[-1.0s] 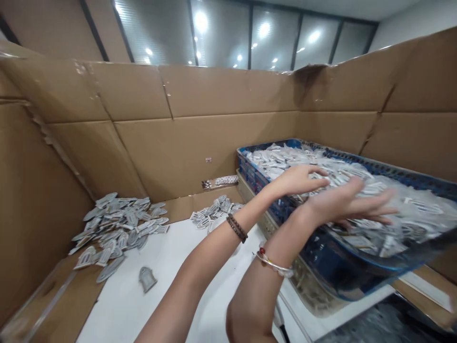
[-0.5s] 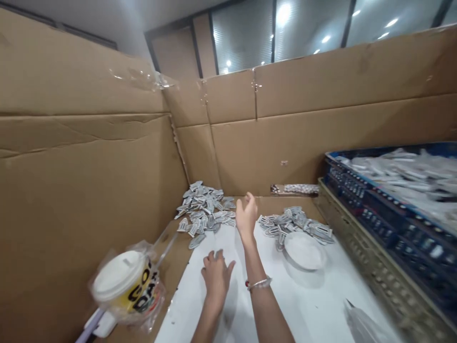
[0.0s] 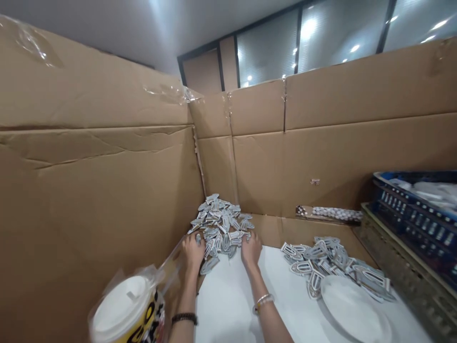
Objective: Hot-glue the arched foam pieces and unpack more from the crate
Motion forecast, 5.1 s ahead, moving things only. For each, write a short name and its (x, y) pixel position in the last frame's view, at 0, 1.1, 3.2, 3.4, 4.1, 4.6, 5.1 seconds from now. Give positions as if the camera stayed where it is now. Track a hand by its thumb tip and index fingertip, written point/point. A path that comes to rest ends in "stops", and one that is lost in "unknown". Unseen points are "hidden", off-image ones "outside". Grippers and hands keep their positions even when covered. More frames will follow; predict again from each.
bunch of arched foam pieces: (222, 242) (227, 251) hidden hidden hidden hidden hidden
left hand: (200, 241)/(200, 235) (219, 252)/(212, 243) unknown
right hand: (244, 235)/(248, 231) (239, 241)/(243, 239) unknown

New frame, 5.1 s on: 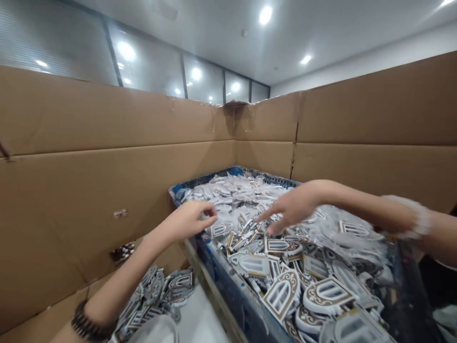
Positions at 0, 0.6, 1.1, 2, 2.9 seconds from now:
thin clear plastic bag: (236, 197) (230, 200) (235, 211) (223, 194) (219, 189)
left hand: (219, 221)/(216, 222) (226, 242)/(235, 228) (226, 226)/(229, 225) (220, 218)/(219, 215) (213, 226)/(228, 227)
right hand: (268, 238)/(258, 226) (249, 226)/(237, 220) (249, 212)/(247, 213) (236, 224)/(237, 219) (237, 230)/(240, 228)

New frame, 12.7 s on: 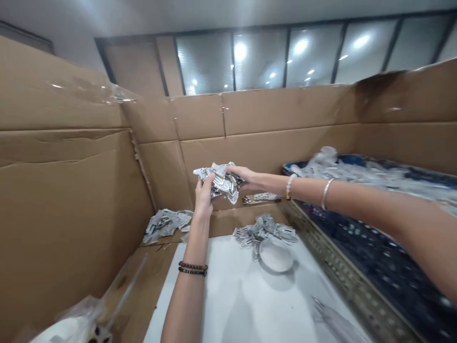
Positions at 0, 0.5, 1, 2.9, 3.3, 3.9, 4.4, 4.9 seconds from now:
bunch of arched foam pieces: (221, 182) (433, 177) (445, 226) hidden hidden hidden hidden hidden
left hand: (214, 175)/(213, 173) (412, 158)/(406, 161) (427, 199)/(414, 200) (154, 229)/(153, 232) (152, 235)/(144, 238) (156, 226)/(152, 230) (157, 222)/(148, 225) (160, 221)/(154, 222)
right hand: (223, 170)/(223, 175) (438, 159)/(431, 168) outside/(447, 213) unknown

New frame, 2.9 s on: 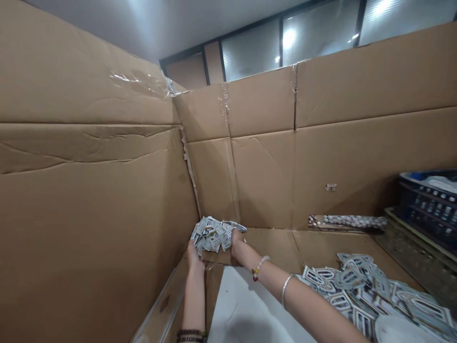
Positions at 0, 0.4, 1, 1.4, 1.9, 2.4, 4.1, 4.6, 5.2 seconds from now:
bunch of arched foam pieces: (215, 234) (217, 235) (214, 233) (212, 234) (210, 225) (209, 224) hidden hidden hidden
small bunch of arched foam pieces: hidden hidden hidden hidden hidden hidden (226, 251) (226, 251) (211, 244)
left hand: (200, 235)/(198, 237) (197, 241)/(189, 242) (202, 231)/(197, 233) (203, 226)/(194, 227) (206, 226)/(199, 225) (204, 224)/(201, 221) unknown

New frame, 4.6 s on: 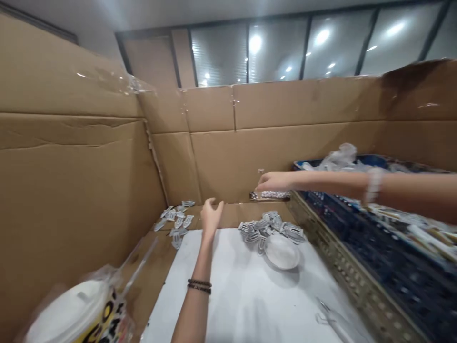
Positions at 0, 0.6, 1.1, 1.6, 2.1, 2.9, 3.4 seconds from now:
small bunch of arched foam pieces: (176, 220) (172, 218) (172, 212) (174, 213) (177, 213) (172, 214) (167, 216)
left hand: (222, 202)/(217, 199) (186, 229)/(166, 222) (181, 224)/(170, 213) (178, 230)/(167, 215) (182, 229)/(170, 219) (170, 221)/(166, 219) (164, 220)/(162, 218)
right hand: (255, 173)/(257, 176) (177, 209)/(180, 204) (179, 216)/(184, 213) (178, 218)/(182, 216) (185, 211)/(190, 211) (177, 216)/(182, 214) (169, 227)/(172, 220)

